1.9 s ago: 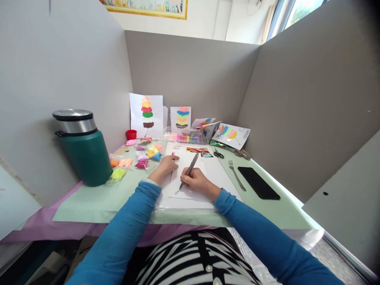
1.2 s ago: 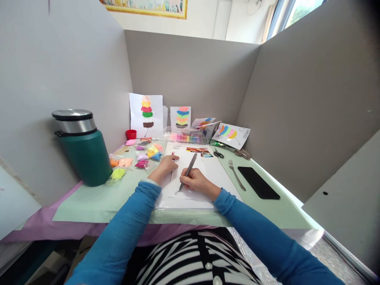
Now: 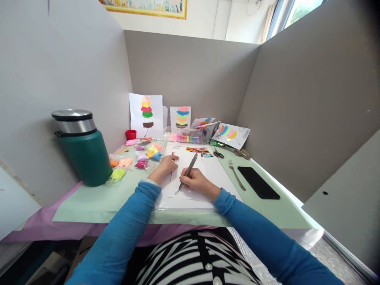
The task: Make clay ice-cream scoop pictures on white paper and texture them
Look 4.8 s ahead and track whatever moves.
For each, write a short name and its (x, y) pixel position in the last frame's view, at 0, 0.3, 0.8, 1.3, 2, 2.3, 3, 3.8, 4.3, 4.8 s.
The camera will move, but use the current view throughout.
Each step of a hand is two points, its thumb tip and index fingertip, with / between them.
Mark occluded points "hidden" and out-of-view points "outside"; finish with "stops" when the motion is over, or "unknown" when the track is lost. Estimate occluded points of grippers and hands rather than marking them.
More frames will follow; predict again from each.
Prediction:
gray pen: (189, 171) (189, 170) (201, 163) (209, 162) (222, 167) (224, 170) hidden hidden hidden hidden
bag of magenta clay: (142, 165) (142, 165) (142, 165) (142, 165) (142, 165) (142, 165) hidden hidden (164, 156) (164, 157)
left hand: (175, 166)/(178, 158) (175, 166)/(178, 158) (175, 166)/(178, 158) (174, 166)/(178, 157) (173, 166)/(178, 158) (172, 165)/(177, 158) (149, 162)/(147, 160) (160, 150)/(160, 159) (163, 149)/(163, 155) (165, 153)/(165, 153)
right hand: (180, 179)/(182, 181) (180, 178)/(183, 180) (189, 162)/(187, 160) (204, 157)/(200, 153) (226, 163)/(223, 160) (225, 165)/(224, 166) (223, 162)/(219, 162) (218, 163)/(213, 162) stops

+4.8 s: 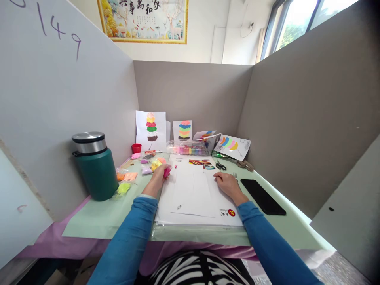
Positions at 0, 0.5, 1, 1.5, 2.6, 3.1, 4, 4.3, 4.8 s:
bag of magenta clay: (167, 172) (168, 172) (172, 170) (176, 169) (184, 168) (184, 172) (185, 172) (185, 174) (181, 173)
left hand: (168, 166)/(169, 167) (170, 168)/(169, 168) (177, 165)/(177, 163) (182, 172)/(183, 167) (185, 173)/(185, 162) (191, 173)/(188, 174) (191, 178)/(189, 170) (190, 180)/(191, 169) (185, 176)/(185, 172)
right hand: (218, 177)/(214, 176) (218, 177)/(214, 176) (218, 176)/(213, 175) (197, 169)/(195, 170) (192, 171)/(193, 175) (186, 176)/(189, 180) (193, 171)/(195, 174) (195, 172)/(195, 175) (218, 171)/(219, 174)

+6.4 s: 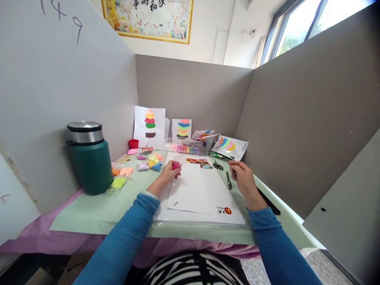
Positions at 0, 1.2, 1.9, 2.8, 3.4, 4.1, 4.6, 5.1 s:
bag of magenta clay: (176, 165) (178, 168) (179, 171) (178, 171) (181, 170) stops
left hand: (181, 169)/(179, 166) (179, 165)/(182, 164) (183, 166)/(184, 166) (180, 162)/(176, 173) (183, 163)/(186, 166) (187, 171)/(187, 165) (189, 172)/(190, 169) (187, 168)/(187, 170)

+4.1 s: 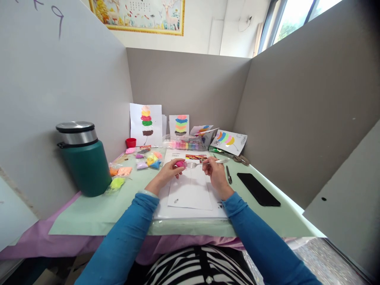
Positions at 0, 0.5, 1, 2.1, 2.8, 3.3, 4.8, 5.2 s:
metal fork: (205, 163) (204, 163) (206, 164) (206, 164) (204, 164) (211, 162) (201, 166) (198, 167)
left hand: (186, 168)/(186, 161) (188, 168)/(188, 165) (186, 164)/(186, 166) (182, 162)/(180, 171) (183, 162)/(181, 170) (183, 162)/(181, 169) (179, 160)/(178, 166) (180, 160)/(179, 166)
right hand: (209, 158)/(205, 163) (208, 158)/(205, 163) (211, 156)/(207, 162) (209, 157)/(206, 163) (209, 157)/(205, 163) (212, 156)/(208, 162) (200, 164)/(196, 167) (198, 166)/(194, 168)

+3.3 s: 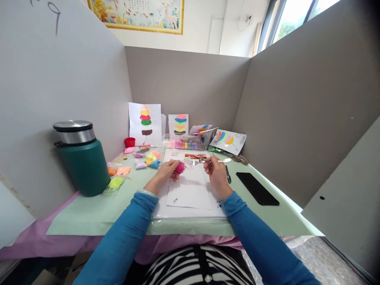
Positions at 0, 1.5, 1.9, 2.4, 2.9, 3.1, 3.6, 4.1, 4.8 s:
metal fork: (210, 162) (200, 165) (197, 166) (195, 168) (198, 166) (198, 166) (199, 166) (197, 167) (200, 166)
left hand: (181, 161)/(180, 169) (178, 160)/(177, 166) (179, 159)/(178, 166) (177, 158)/(176, 165) (179, 160)/(179, 163) (179, 160)/(180, 161) (180, 160)/(179, 164) (179, 159)/(178, 164) (181, 161)/(181, 164)
right hand: (211, 155)/(207, 161) (199, 164)/(195, 167) (197, 165)/(193, 167) (195, 169)/(189, 168) (199, 166)/(194, 166) (199, 166)/(193, 167) (199, 166)/(194, 167) (197, 167)/(192, 168) (200, 163)/(195, 165)

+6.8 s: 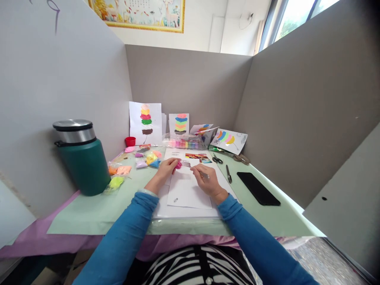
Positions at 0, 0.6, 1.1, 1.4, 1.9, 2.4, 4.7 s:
bag of magenta clay: (178, 165) (179, 164) (180, 164) (181, 162) (181, 161) (180, 161) (176, 172)
metal fork: (195, 169) (200, 167) (202, 164) (201, 164) stops
right hand: (194, 169)/(191, 172) (199, 164)/(194, 168) (202, 159)/(198, 163) (202, 161)/(200, 163) (202, 162)/(201, 163) (203, 162)/(202, 163) (204, 161)/(196, 167)

